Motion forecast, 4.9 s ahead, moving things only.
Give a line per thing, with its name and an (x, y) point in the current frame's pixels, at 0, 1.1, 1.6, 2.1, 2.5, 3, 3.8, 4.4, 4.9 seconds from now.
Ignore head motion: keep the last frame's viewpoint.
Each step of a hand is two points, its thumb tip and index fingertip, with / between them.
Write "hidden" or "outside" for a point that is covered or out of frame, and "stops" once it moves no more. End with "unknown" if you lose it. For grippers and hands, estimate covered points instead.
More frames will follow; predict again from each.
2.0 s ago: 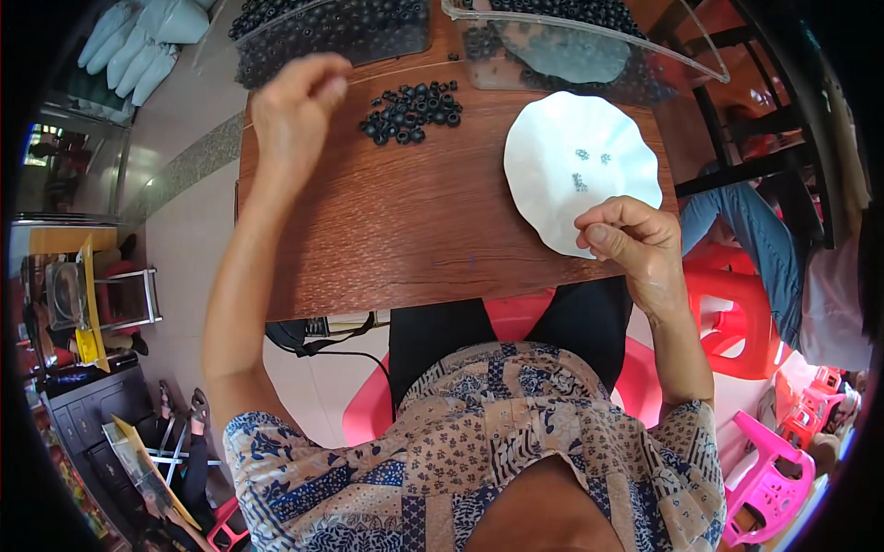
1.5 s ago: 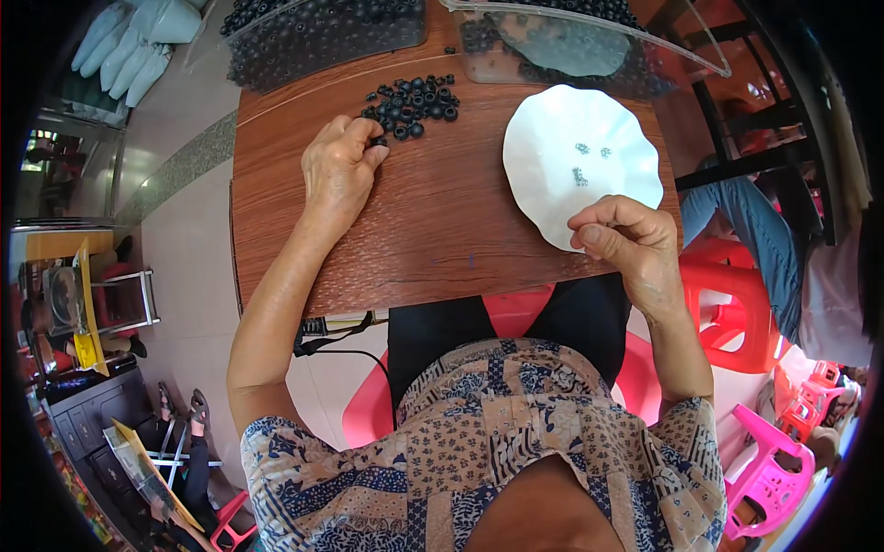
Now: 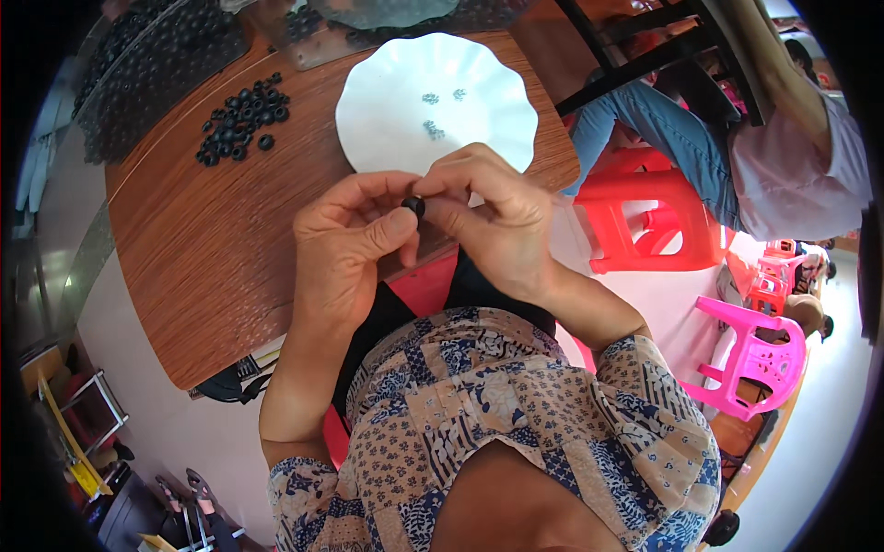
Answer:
black round bead: (413, 207) (385, 176) (374, 182) (374, 180) (370, 180) (368, 180) (386, 191) (354, 182) (280, 208)
small metal spring: hidden hidden hidden hidden hidden (404, 157) hidden hidden (288, 204)
left hand: (414, 210)/(413, 184) (370, 181)/(384, 174) (363, 184)/(376, 178) (361, 186)/(376, 177) (356, 186)/(371, 178) (355, 184)/(369, 177) (378, 196)/(385, 181) (351, 189)/(360, 172) (276, 210)/(287, 198)
right hand: (432, 206)/(425, 185) (448, 144)/(450, 131) (444, 147)/(438, 137) (437, 146)/(429, 133) (422, 152)/(417, 143) (415, 159)/(416, 148) (397, 192)/(400, 176) (365, 191)/(377, 171) (263, 124)/(254, 119)

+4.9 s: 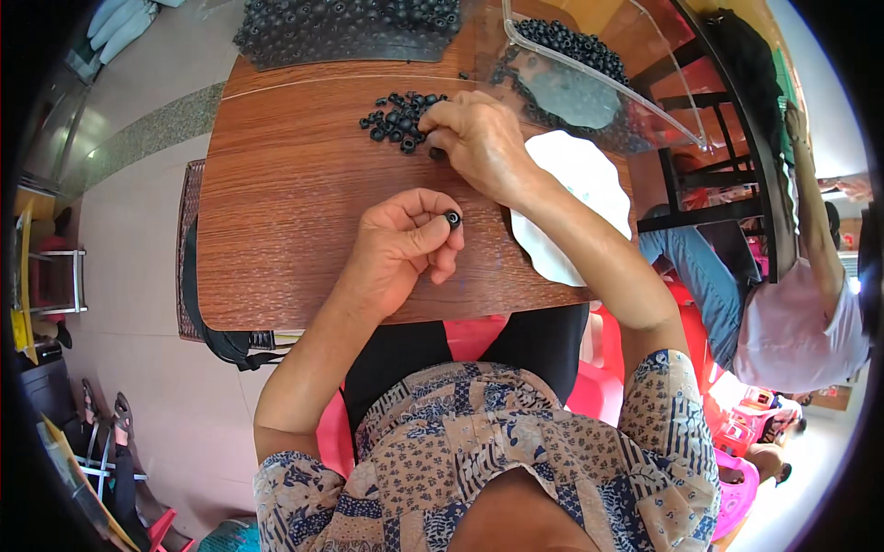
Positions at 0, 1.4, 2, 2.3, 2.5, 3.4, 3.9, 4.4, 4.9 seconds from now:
black round bead: (452, 218) (490, 222) (512, 239) (517, 253) (518, 254) (508, 263) (482, 210) hidden hidden
black round bead: hidden hidden hidden hidden hidden (414, 147) (414, 147) (414, 147) (435, 164)
small black plastic plug: hidden (511, 221) (527, 242) (530, 255) (531, 258) hidden hidden hidden hidden
small metal spring: (454, 218) (492, 222) hidden hidden hidden hidden hidden hidden hidden
left hand: (445, 218)/(452, 212) (483, 221)/(490, 212) (510, 243)/(514, 228) (516, 255)/(518, 237) (517, 259)/(519, 236) (507, 261)/(504, 220) (475, 213)/(483, 188) outside (409, 159)/(409, 146)
right hand: (437, 136)/(433, 126) (510, 233)/(514, 213) (532, 252)/(533, 234) (534, 263)/(539, 247) (535, 267)/(535, 242) (511, 276)/(507, 256) (510, 245)/(509, 232) (541, 247)/(540, 241) (538, 255)/(536, 252)

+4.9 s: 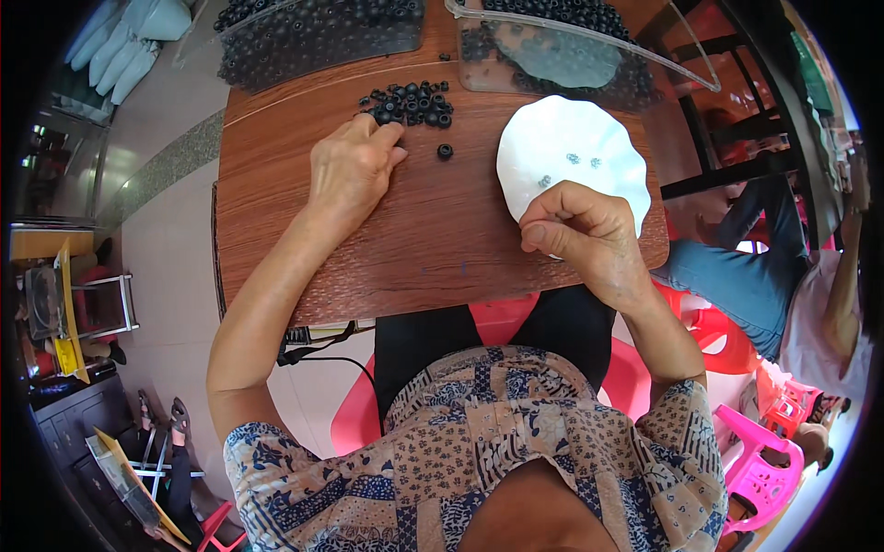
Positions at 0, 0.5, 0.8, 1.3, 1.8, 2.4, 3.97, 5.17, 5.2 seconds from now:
black round bead: (410, 154) (432, 169) (484, 195) (495, 200) (501, 227) (482, 220) (560, 161) (555, 183) (556, 186)
left hand: (399, 150)/(396, 138) (425, 166)/(433, 166) (465, 186)/(486, 184) (480, 194)/(499, 188) (489, 223)/(498, 214) (473, 217)/(481, 212) (553, 167)/(548, 151) (549, 182)/(553, 176) (549, 184)/(553, 177)
right hand: (530, 233)/(528, 229) (522, 221)/(520, 211) (510, 215)/(505, 187) (523, 208)/(522, 188) (518, 239)/(515, 219) (564, 182)/(552, 169) (570, 204)/(576, 195) (580, 205)/(585, 192) (578, 206)/(581, 193)

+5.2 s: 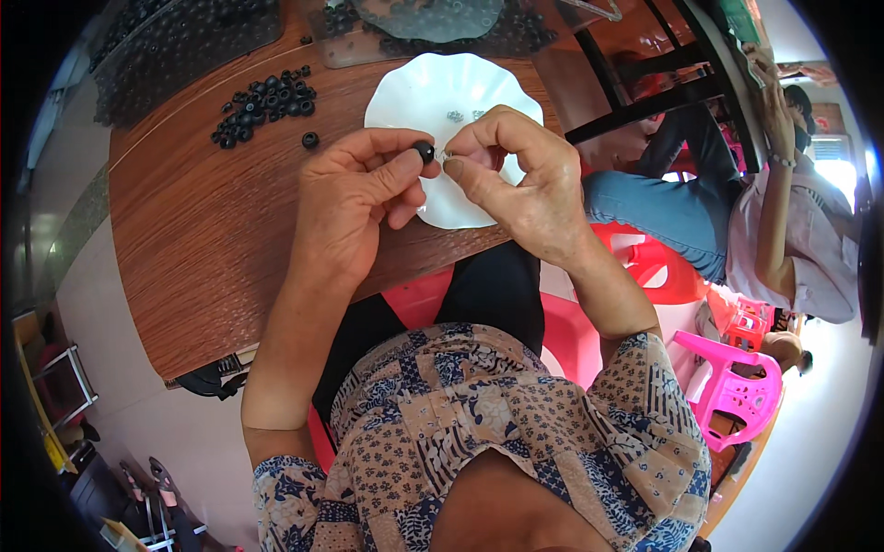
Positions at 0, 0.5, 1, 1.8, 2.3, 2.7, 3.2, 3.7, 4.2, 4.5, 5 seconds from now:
black round bead: (423, 152) (409, 171) (330, 177) (237, 184) (250, 185) (281, 188) (310, 188) (334, 193) (351, 203) (371, 231) (254, 102)
small black plastic plug: hidden hidden hidden hidden (285, 156) (300, 179) (325, 185) (344, 195) (355, 209) hidden hidden
small metal spring: (442, 157) hidden hidden (242, 181) (254, 183) (286, 186) (315, 187) hidden hidden hidden hidden
left hand: (420, 150)/(426, 142) (406, 176)/(406, 162) (317, 182)/(330, 169) (229, 187)/(241, 177) (238, 188)/(252, 176) (267, 190)/(282, 178) (297, 191)/(313, 179) (319, 192)/(334, 180) (340, 202)/(352, 189) (360, 230)/(371, 214) (368, 233)/(377, 218)
right hand: (459, 168)/(460, 152) (425, 185)/(434, 174) (348, 157)/(357, 148) (290, 120)/(287, 115) (302, 162)/(285, 149) (315, 192)/(300, 166) (338, 201)/(327, 172) (354, 209)/(349, 183) (368, 220)/(362, 196) (388, 244)/(363, 220) (386, 243)/(363, 234)

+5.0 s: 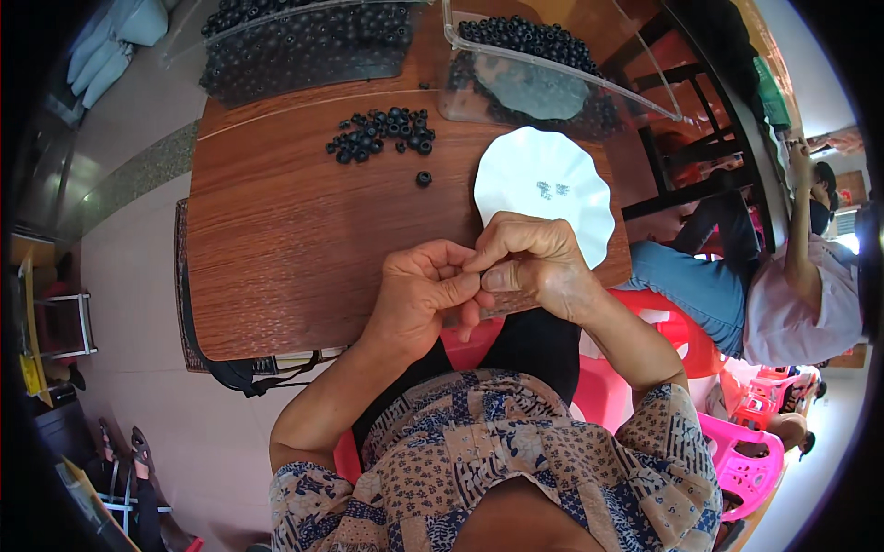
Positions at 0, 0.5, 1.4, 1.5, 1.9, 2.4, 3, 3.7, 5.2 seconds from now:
black round bead: (425, 136) outside hidden hidden hidden hidden hidden hidden hidden
black round bead: (424, 148) (424, 148) (424, 148) (424, 148) (443, 166) (475, 198) (475, 225) (474, 254) (467, 233)
left hand: (475, 270)/(480, 259) (352, 4)/outside (394, 157)/(400, 143) (416, 153)/(422, 140) (426, 156)/(417, 145) (467, 184)/(482, 195) (503, 266)/(503, 250) (475, 251)/(475, 247) (456, 232)/(469, 223)
right hand: (486, 281)/(473, 269) (533, 258)/(521, 230) (548, 257)/(537, 246) (545, 257)/(535, 245) (556, 256)/(545, 245) (516, 228)/(516, 196) (512, 278)/(515, 256) (553, 207)/(559, 195) (481, 248)/(485, 234)

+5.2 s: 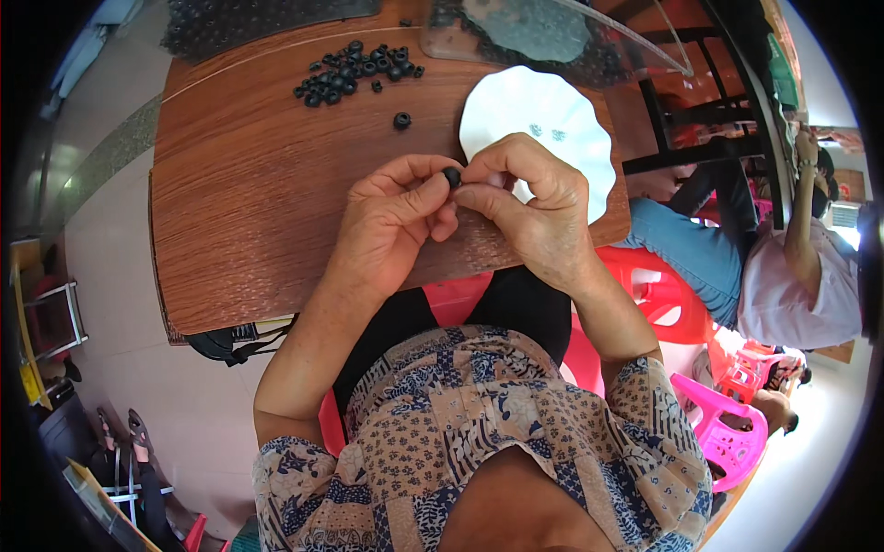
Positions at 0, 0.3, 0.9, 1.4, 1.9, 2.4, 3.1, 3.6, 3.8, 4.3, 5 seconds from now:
black round bead: (450, 177) (446, 183) (436, 177) (429, 184) (420, 173) (362, 146) (372, 149) (418, 171) (426, 177) (456, 201) (492, 251)
small black plastic plug: (377, 87) (377, 87) (377, 87) (377, 87) (377, 87) (378, 88) (406, 128) (433, 168) (441, 179) (471, 202) hidden
small metal spring: (457, 185) (454, 186) (442, 179) (418, 168) (393, 156) (368, 146) (376, 150) hidden hidden hidden hidden
left hand: (438, 176)/(453, 166) (432, 180)/(445, 174) (419, 173)/(437, 181) (412, 179)/(431, 185) (396, 164)/(413, 165) (352, 148)/(366, 136) (359, 152)/(372, 135) (410, 174)/(418, 157) (419, 178)/(427, 161) (452, 202)/(457, 184) (487, 248)/(490, 233)
right hand: (466, 194)/(471, 178) (458, 199)/(454, 172) (447, 194)/(440, 164) (437, 202)/(432, 180) (423, 189)/(422, 162) (391, 94)/(389, 80) (401, 122)/(393, 112) (439, 173)/(436, 153) (446, 179)/(444, 165) (476, 213)/(463, 174) (494, 258)/(483, 245)

